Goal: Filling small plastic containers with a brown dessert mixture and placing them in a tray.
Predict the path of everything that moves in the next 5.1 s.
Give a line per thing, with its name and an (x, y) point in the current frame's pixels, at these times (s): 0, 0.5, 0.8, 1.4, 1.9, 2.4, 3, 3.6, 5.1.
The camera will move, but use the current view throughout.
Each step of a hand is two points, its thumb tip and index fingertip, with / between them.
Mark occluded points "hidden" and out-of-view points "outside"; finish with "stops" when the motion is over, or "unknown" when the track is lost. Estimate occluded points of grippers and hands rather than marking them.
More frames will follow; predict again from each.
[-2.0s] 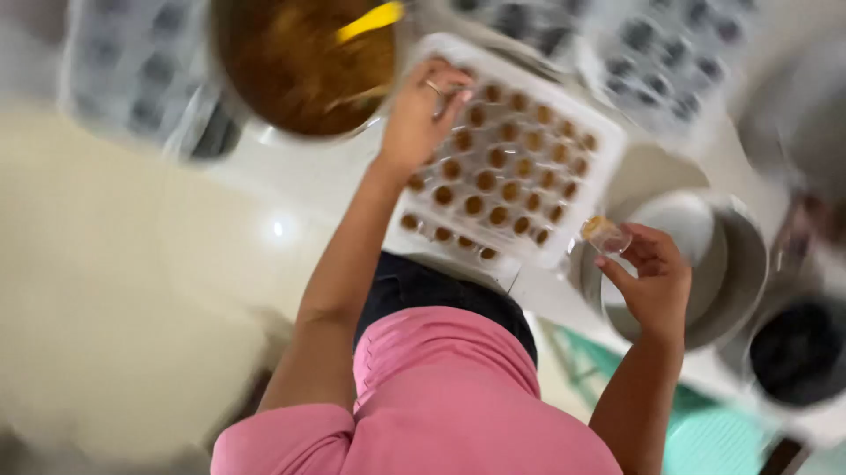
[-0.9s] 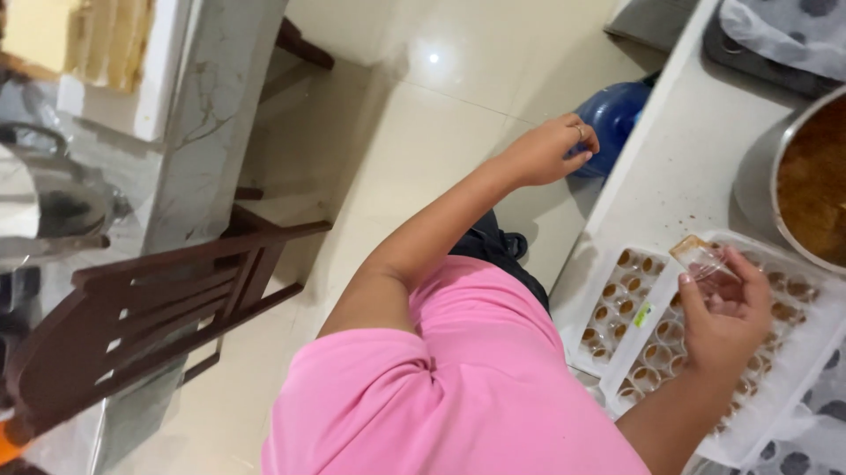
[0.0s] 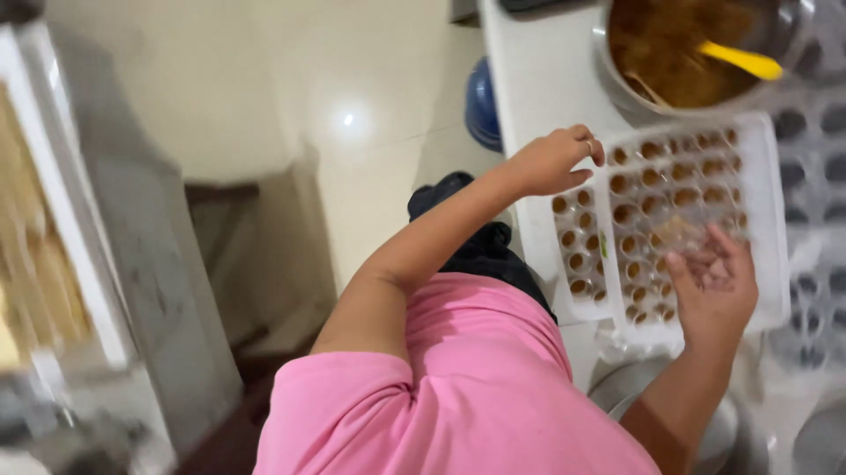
clear plastic cup with crumb-coated base: (687, 243) (626, 308) (597, 334) (611, 331) (641, 268) (639, 239) (615, 245) (610, 257) (590, 256)
small cup of pressed brown mixture: hidden hidden hidden hidden (623, 208) (603, 213) (596, 221) (596, 243) (587, 245)
left hand: (586, 177)/(598, 164) (585, 182)/(595, 182) (635, 192)/(632, 170) (623, 194)/(626, 165) (623, 229)/(665, 204) (593, 235)/(625, 204) (581, 242)/(638, 207) (622, 209)/(644, 228) (647, 207)/(664, 256)
right hand: (673, 256)/(710, 227) (606, 315)/(651, 314) (576, 339)/(617, 350) (589, 338)/(631, 344) (619, 285)/(668, 281) (627, 258)/(648, 246) (593, 261)/(648, 245) (599, 287)/(640, 261) (580, 278)/(620, 263)

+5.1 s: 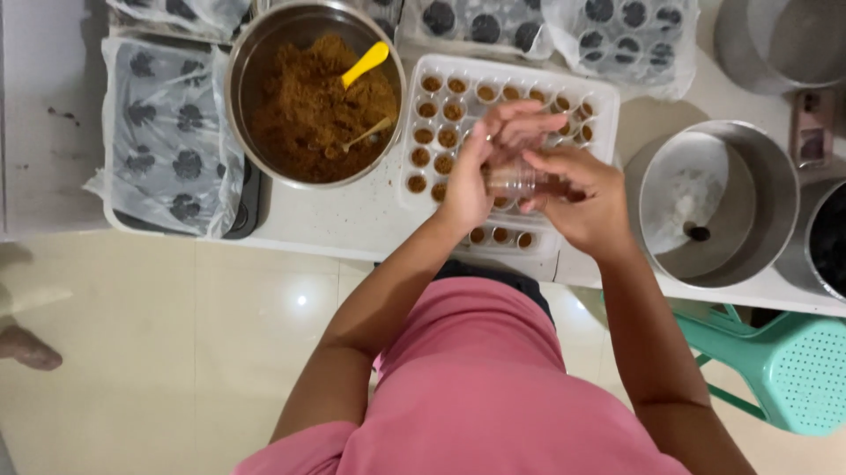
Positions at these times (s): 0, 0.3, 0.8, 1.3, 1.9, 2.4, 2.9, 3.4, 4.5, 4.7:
clear plastic cup with crumb-coated base: (513, 179) (509, 183) (521, 191) (517, 193) (520, 197) (511, 195) (513, 184) (519, 190) (522, 187) (515, 186)
small cup of pressed brown mixture: (500, 179) (493, 183) (508, 189) (501, 191) (511, 195) (499, 191) (502, 181) stops
left hand: (481, 116)/(540, 112) (466, 104)/(512, 109) (474, 127)/(514, 85) (447, 110)/(491, 71) (501, 164)/(519, 95) (457, 138)/(471, 77) (487, 122)/(521, 114) (482, 165)/(509, 93) (496, 148)/(536, 103) (496, 148)/(540, 112)
right hand: (533, 195)/(531, 157) (535, 201)/(529, 170) (531, 207)/(542, 176) (532, 209)/(539, 176) (536, 208)/(532, 181) (529, 213)/(533, 197) (526, 204)/(524, 184) (526, 213)/(538, 172) (535, 204)/(539, 169) (530, 201)/(529, 170)

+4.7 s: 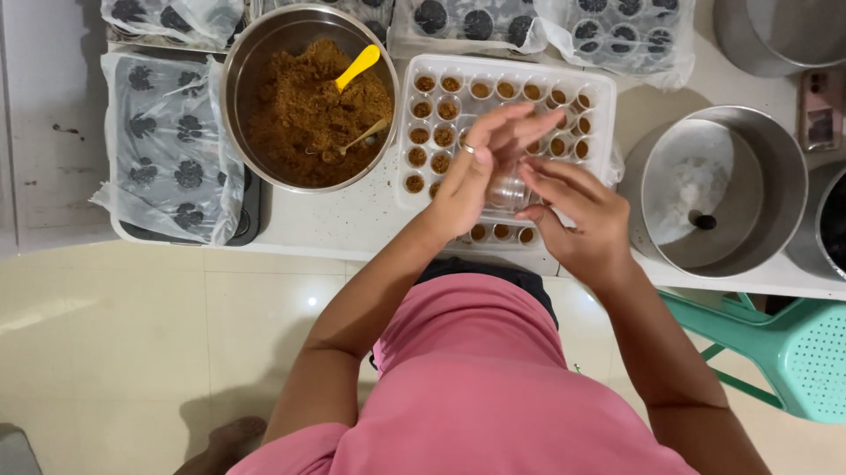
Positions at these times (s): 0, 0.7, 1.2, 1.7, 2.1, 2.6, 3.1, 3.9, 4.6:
clear plastic cup with crumb-coated base: (509, 189) (500, 192) (495, 190) (493, 192) (497, 187) (526, 180) (567, 163) (579, 186) (568, 187)
small cup of pressed brown mixture: (498, 187) (486, 191) (476, 187) (477, 193) (483, 187) (500, 174) (455, 136) (458, 113) (471, 116)
left hand: (486, 151)/(529, 113) (461, 125)/(516, 84) (435, 116)/(486, 77) (476, 170)/(498, 94) (500, 196)/(518, 111) (507, 152)/(524, 117) (469, 163)/(479, 116) (465, 138)/(475, 99) (441, 139)/(440, 136)
right hand: (526, 203)/(521, 171) (513, 204)/(515, 174) (515, 205)/(516, 172) (502, 208)/(502, 172) (502, 207)/(506, 169) (521, 200)/(524, 156) (578, 181)/(592, 143) (585, 203)/(601, 171) (573, 205)/(590, 172)

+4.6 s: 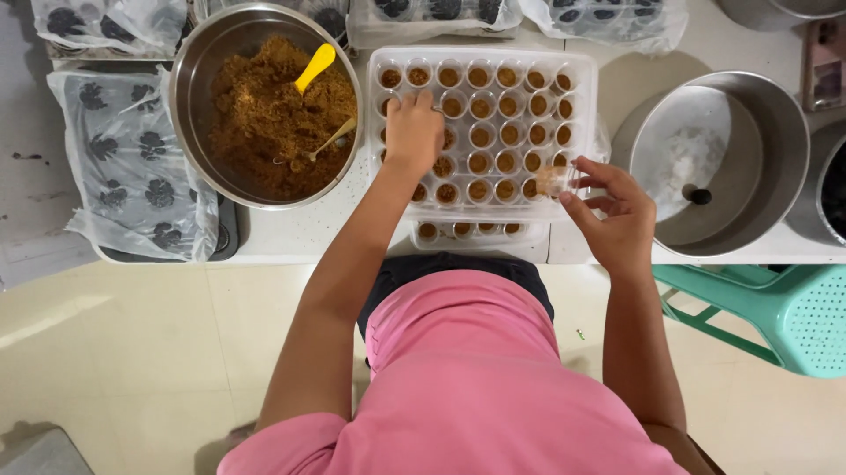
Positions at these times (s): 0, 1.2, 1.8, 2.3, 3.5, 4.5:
clear plastic cup with crumb-coated base: (556, 179) (659, 192) (627, 204) (601, 201) (618, 254) hidden
nearly empty clear plastic cup: hidden (491, 142) (534, 196) (512, 206) (490, 200) (497, 201)
left hand: (431, 132)/(430, 129) (498, 150)/(500, 148) (542, 206)/(552, 190) (523, 225)/(532, 200) (506, 209)/(511, 176) (510, 211)/(520, 176)
right hand: (561, 198)/(578, 164) (658, 205)/(685, 186) (625, 222)/(652, 198) (572, 216)/(595, 188) (605, 264)/(631, 247) (564, 201)/(584, 176)

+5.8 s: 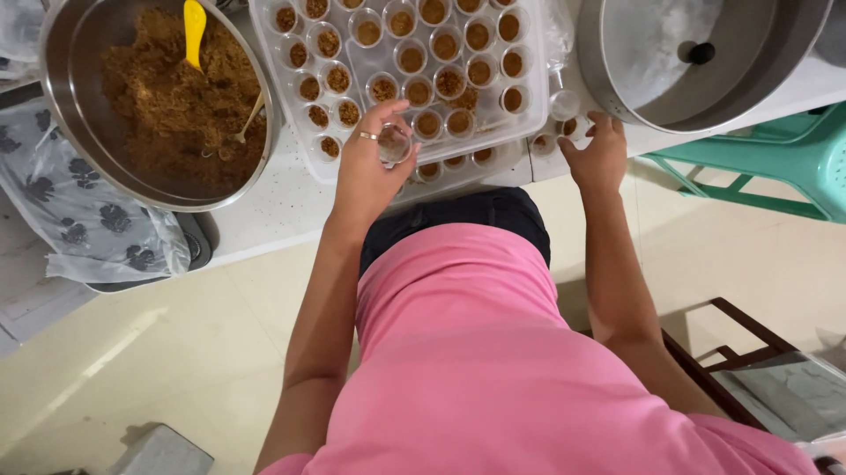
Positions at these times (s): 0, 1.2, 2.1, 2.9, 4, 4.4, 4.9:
nearly empty clear plastic cup: (391, 142) (383, 150) (354, 144) (361, 134) (347, 149) (346, 155) (339, 157)
small cup of brown mixture: (459, 123) (601, 150) (571, 135) (571, 135) hidden hidden hidden
small cup of brown mixture: (449, 83) (449, 83) (449, 83) (634, 155) hidden hidden hidden
left hand: (418, 149)/(405, 103) (411, 155)/(393, 108) (376, 151)/(346, 101) (384, 141)/(352, 91) (372, 154)/(334, 106) (373, 160)/(329, 114) (368, 163)/(322, 115)
right hand: (561, 144)/(591, 120) (611, 159)/(616, 161) (460, 100)/(459, 85) (631, 173)/(634, 169) (463, 119)/(440, 105) (459, 117)/(433, 101) (456, 120)/(442, 114)

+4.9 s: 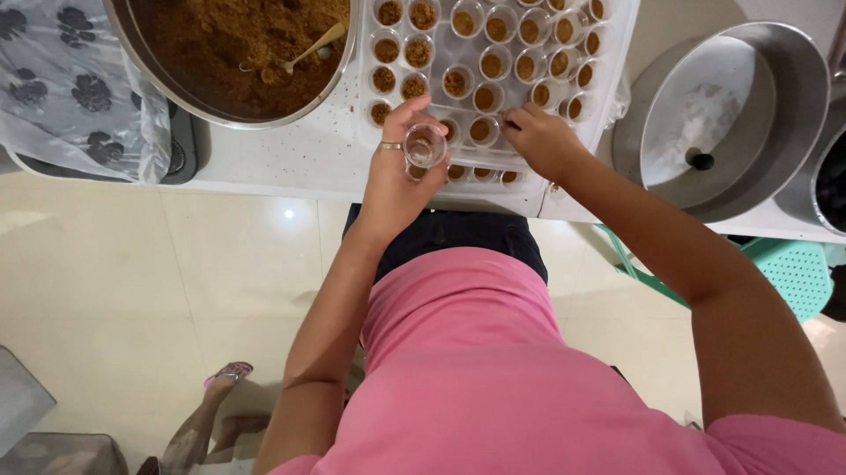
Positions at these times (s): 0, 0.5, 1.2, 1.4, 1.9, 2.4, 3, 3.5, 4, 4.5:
nearly empty clear plastic cup: (424, 145) (415, 146) (303, 173) (224, 182) (152, 184) (177, 157) (190, 149) (191, 151) (195, 150) (199, 153)
left hand: (448, 159)/(428, 98) (440, 162)/(417, 101) (335, 178)/(293, 131) (258, 185)/(206, 143) (187, 182)/(125, 140) (212, 164)/(155, 117) (224, 155)/(168, 104) (227, 157)/(172, 106) (230, 157)/(177, 105) (234, 162)/(182, 110)
right hand: (517, 140)/(506, 129) (521, 145)/(517, 139) (516, 148)/(500, 149) (397, 97)/(388, 101) (270, 26)/outside (489, 106)/(486, 99) (467, 132)/(466, 129) (433, 122)/(429, 111) (423, 149)/(414, 114) (422, 134)/(416, 127)

